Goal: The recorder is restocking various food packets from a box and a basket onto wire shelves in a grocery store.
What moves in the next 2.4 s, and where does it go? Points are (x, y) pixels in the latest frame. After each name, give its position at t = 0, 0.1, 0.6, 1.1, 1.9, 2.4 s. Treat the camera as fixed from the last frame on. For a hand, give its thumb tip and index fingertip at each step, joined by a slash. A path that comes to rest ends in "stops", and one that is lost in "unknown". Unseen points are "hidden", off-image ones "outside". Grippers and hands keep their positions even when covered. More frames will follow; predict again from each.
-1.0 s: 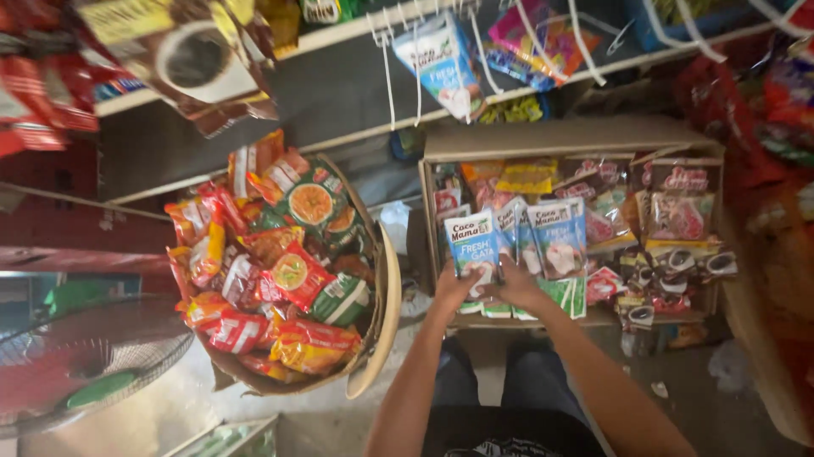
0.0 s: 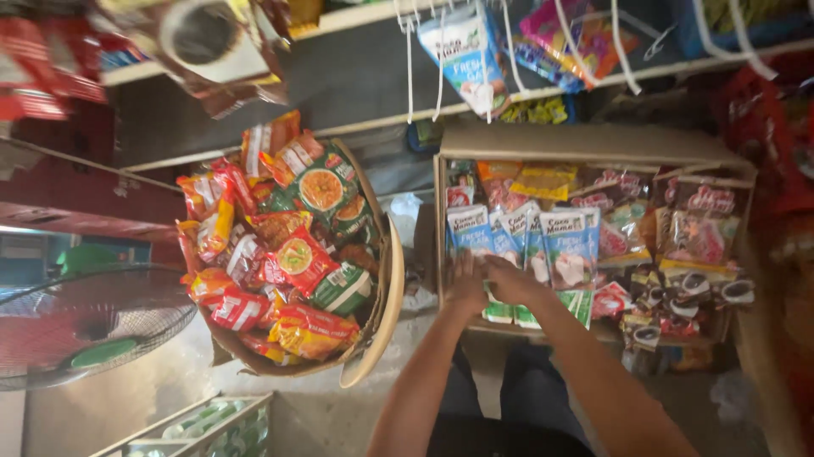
blue and white Coco Mama pouch: (469, 241) (471, 238) (478, 262) stops
blue and white Coco Mama pouch: (466, 60) (466, 60) (466, 60) (464, 47) (475, 113) (482, 150)
left hand: (482, 293)/(480, 259) (494, 271)/(482, 229) (504, 140)/(497, 91) (497, 153)/(490, 95) (505, 159)/(491, 99) (482, 163)/(479, 150)
right hand: (494, 287)/(477, 270) (495, 276)/(483, 256) (501, 92)/(509, 51) (485, 62)/(491, 31) (499, 106)/(491, 106) (505, 127)/(496, 124)

